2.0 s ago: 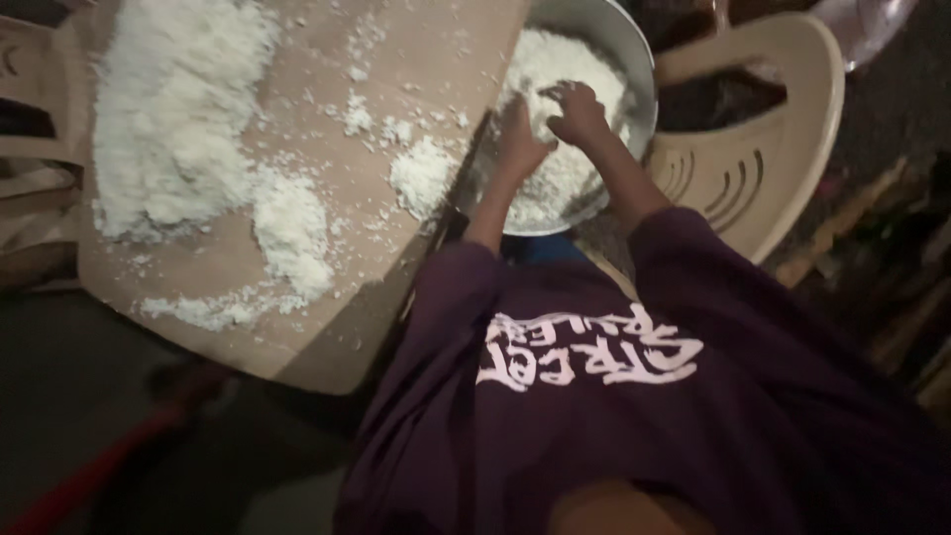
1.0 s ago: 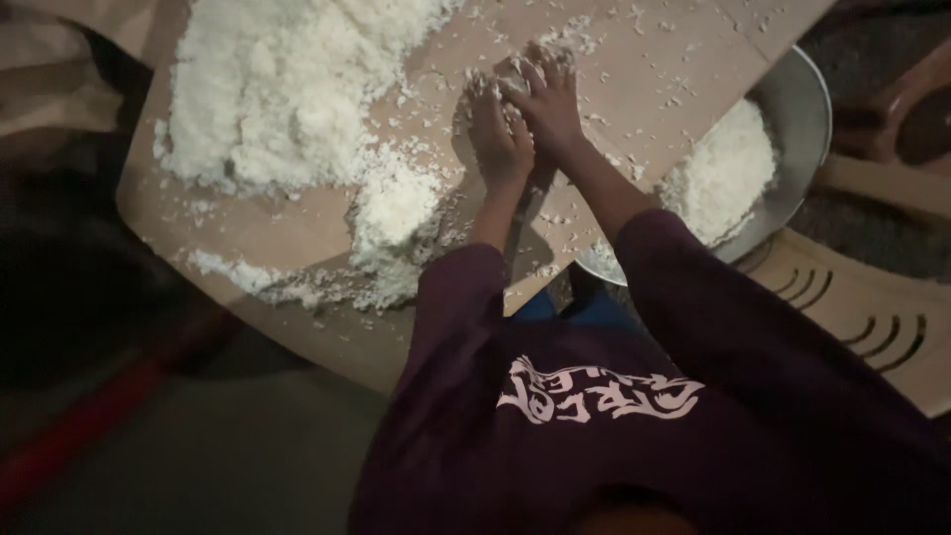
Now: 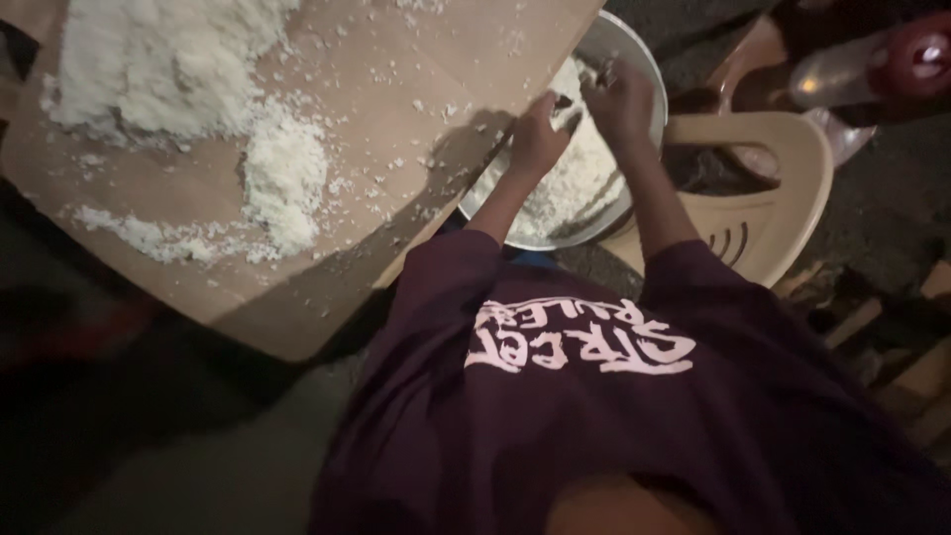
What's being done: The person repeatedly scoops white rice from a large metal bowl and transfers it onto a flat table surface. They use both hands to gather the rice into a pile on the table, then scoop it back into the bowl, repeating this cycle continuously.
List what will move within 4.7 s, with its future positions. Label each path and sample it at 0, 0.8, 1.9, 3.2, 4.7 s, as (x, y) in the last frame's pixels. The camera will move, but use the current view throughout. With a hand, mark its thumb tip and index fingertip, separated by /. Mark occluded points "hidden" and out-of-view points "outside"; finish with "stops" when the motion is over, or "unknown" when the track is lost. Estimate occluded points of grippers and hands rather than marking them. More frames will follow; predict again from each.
pile of white rice: (285, 175) (337, 136) (394, 137) (390, 109) (396, 121)
left hand: (571, 125)/(557, 103) (355, 186)/(357, 171) (364, 133)/(360, 119) (334, 100)/(338, 78) (372, 118)/(362, 120)
right hand: (581, 100)/(594, 83) (373, 149)/(329, 120) (371, 111)/(361, 125) (383, 81)/(371, 94) (400, 72)/(414, 68)

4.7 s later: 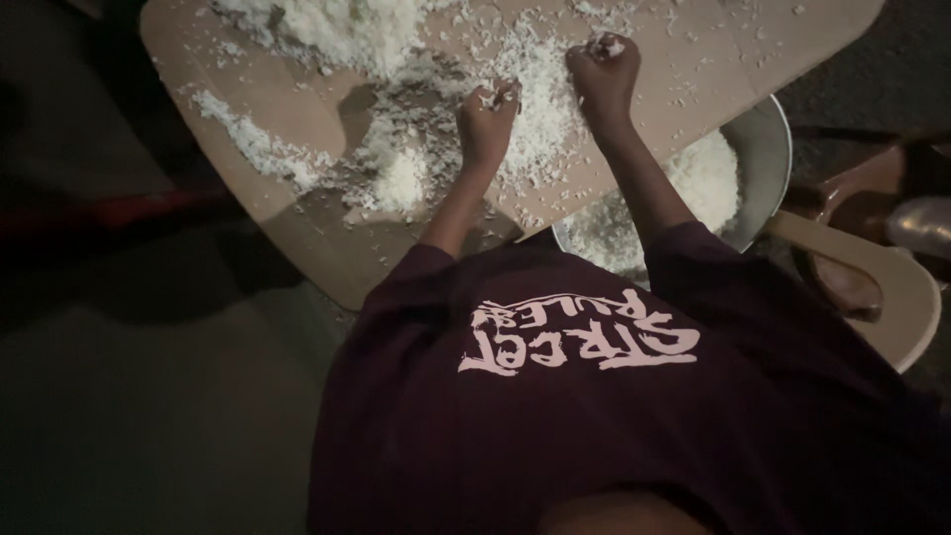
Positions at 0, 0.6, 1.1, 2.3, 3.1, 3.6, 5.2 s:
pile of white rice: (538, 107) (522, 120) (549, 118) (474, 136) (486, 157) (498, 138) (462, 169)
left hand: (518, 98)/(505, 100) (437, 155)/(412, 133) (411, 212)/(367, 193) (466, 127)/(486, 113) (469, 124)/(445, 103) (467, 169)/(440, 119) (473, 145)/(441, 105)
right hand: (564, 61)/(576, 62) (523, 82)/(528, 47) (417, 202)/(394, 179) (496, 114)/(482, 119) (495, 113)/(499, 104) (577, 136)/(596, 119) unknown

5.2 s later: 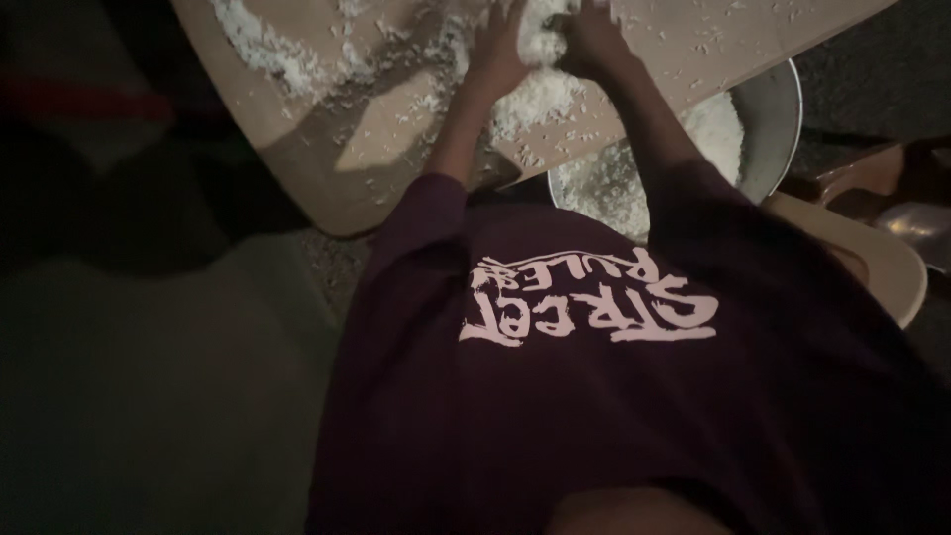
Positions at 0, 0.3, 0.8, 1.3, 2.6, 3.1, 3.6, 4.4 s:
pile of white rice: (538, 62) (549, 43) (598, 33) (598, 33) (550, 21) (539, 9) (535, 6) outside
left hand: (539, 51)/outside (505, 71)/(473, 24) (351, 49)/(312, 42) (364, 70)/(343, 46) (523, 25)/outside (512, 40)/outside (516, 41)/(498, 32) outside

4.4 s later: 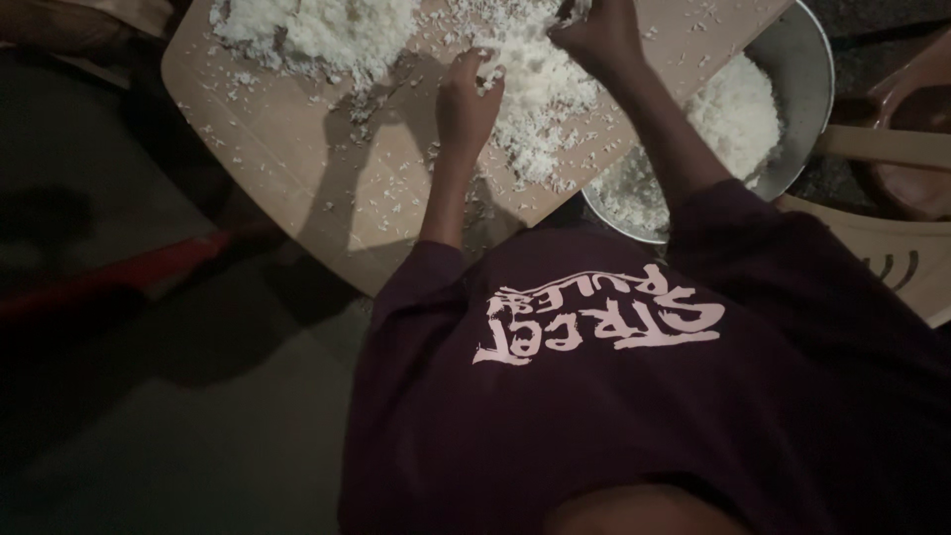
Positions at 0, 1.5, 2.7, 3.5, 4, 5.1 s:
pile of white rice: (535, 86) (531, 12) (534, 55) (495, 14) (519, 48) outside
left hand: (501, 79)/(486, 52) (538, 44)/(507, 9) (475, 60)/(465, 25) outside (489, 6)/(480, 13) (484, 7)/(475, 10)
right hand: (555, 32)/(567, 10) (540, 4)/(539, 1) outside outside outside outside

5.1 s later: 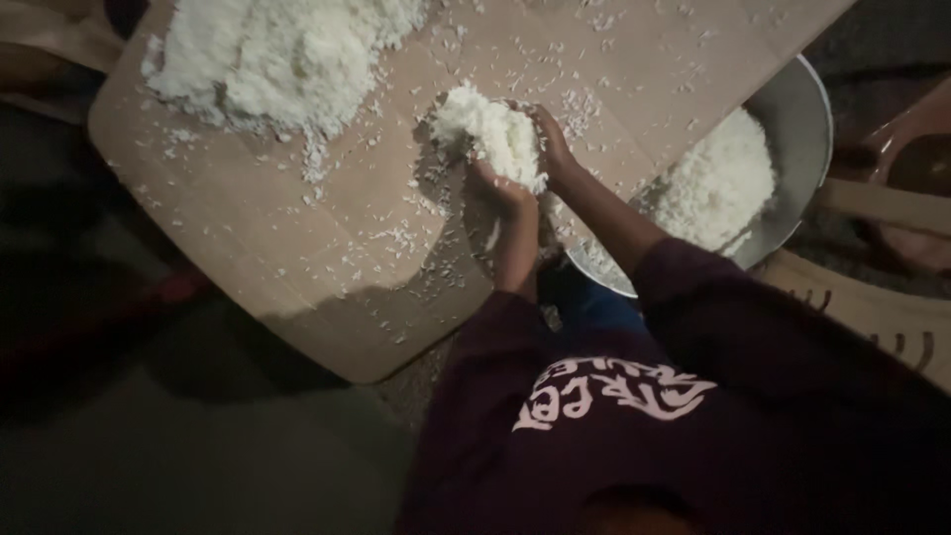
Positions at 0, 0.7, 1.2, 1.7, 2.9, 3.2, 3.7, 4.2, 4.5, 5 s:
pile of white rice: (498, 137) (729, 210) (739, 210) hidden hidden hidden hidden hidden hidden hidden
handful of white rice: hidden (614, 176) (614, 176) (614, 176) (631, 166) (742, 197) hidden hidden hidden hidden
left hand: (489, 149)/(479, 144) (724, 191)/(729, 187) (760, 149)/(744, 142) (702, 136)/(681, 105) (604, 137)/(637, 128) (740, 151)/(733, 155) (739, 168)/(700, 129) (501, 188)/(467, 179) (471, 195)/(453, 187) (536, 185)/(526, 178)
right hand: (529, 117)/(501, 116) (773, 194)/(750, 185) (796, 177)/(788, 178) unknown

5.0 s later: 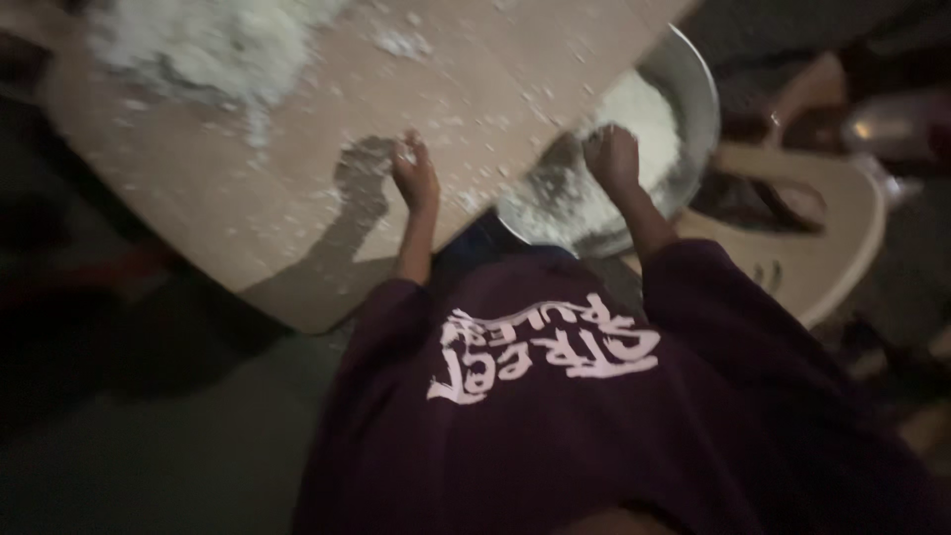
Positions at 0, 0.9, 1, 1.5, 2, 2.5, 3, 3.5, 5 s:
large clump of white rice: hidden outside outside outside outside (440, 24) (442, 65) (475, 74) (465, 70)
left hand: (415, 133)/(407, 127) (367, 20)/(352, 8) outside outside outside outside (422, 90)/(377, 49) (421, 72)/(390, 60) (445, 24)/(444, 22)
right hand: (589, 134)/(596, 128) outside outside outside outside outside (451, 71)/(440, 14) (505, 5)/(497, 8) (466, 50)/(466, 35)

